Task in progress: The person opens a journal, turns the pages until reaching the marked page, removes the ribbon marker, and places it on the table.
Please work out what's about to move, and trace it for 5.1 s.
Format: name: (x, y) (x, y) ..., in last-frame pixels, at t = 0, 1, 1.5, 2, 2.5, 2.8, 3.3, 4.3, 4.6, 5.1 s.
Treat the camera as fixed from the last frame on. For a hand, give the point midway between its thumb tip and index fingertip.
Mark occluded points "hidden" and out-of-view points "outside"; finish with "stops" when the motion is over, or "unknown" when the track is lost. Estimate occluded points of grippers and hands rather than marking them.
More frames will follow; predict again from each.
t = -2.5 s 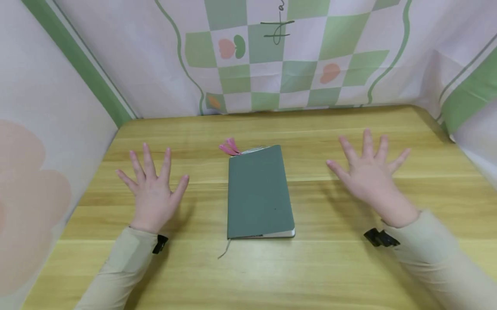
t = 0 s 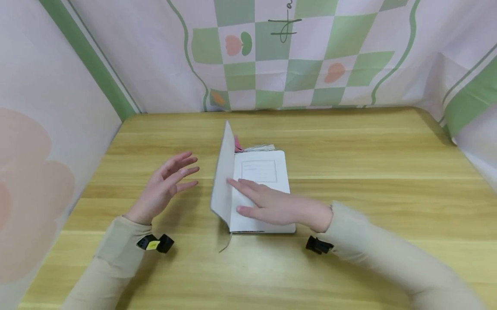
grey-green journal: (250, 189) (232, 192) stops
left hand: (201, 160) (192, 188) stops
right hand: (243, 193) (233, 227) (262, 185) (276, 166) (277, 168) (278, 168) (279, 169) (284, 147) (275, 150) (250, 157)

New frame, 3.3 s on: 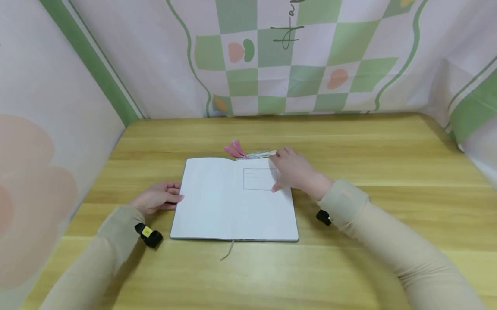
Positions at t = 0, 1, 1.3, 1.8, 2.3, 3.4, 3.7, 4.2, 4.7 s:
right hand: (281, 174) (287, 153) (277, 156) (252, 163) (230, 201) (229, 218) (241, 189) (270, 164) (263, 169)

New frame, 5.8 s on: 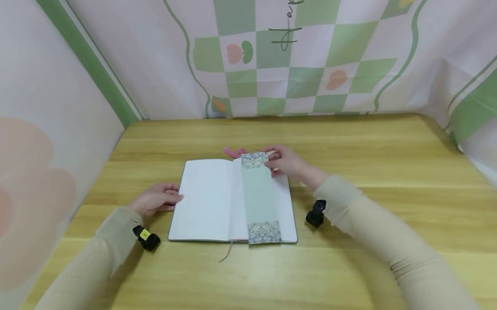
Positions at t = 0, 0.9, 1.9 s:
pale green bookmark with pink tassel: (259, 196) (317, 178) (316, 185)
right hand: (274, 158) (329, 144) (319, 152)

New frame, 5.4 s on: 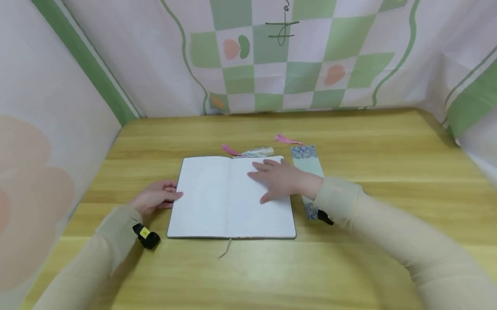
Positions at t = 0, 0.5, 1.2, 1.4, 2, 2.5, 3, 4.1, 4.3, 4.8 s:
right hand: (264, 188) (273, 167) (273, 169) (273, 170) (271, 177) (259, 175) (233, 192) (246, 211) (257, 199) (270, 173)

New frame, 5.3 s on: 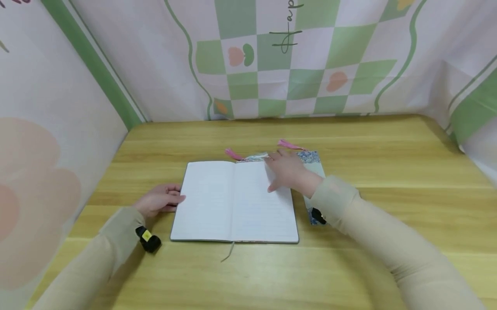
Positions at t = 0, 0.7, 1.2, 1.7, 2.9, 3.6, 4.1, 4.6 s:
right hand: (276, 174) (277, 181) (275, 181) (257, 161) unknown

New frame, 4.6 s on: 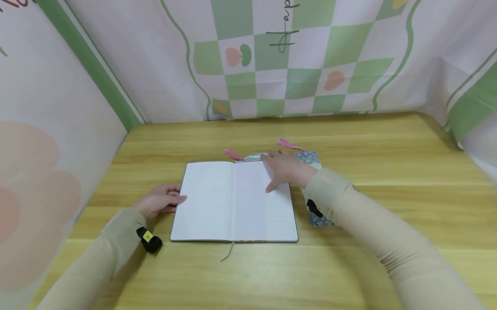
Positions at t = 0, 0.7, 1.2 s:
right hand: (274, 173) (273, 176) (272, 184)

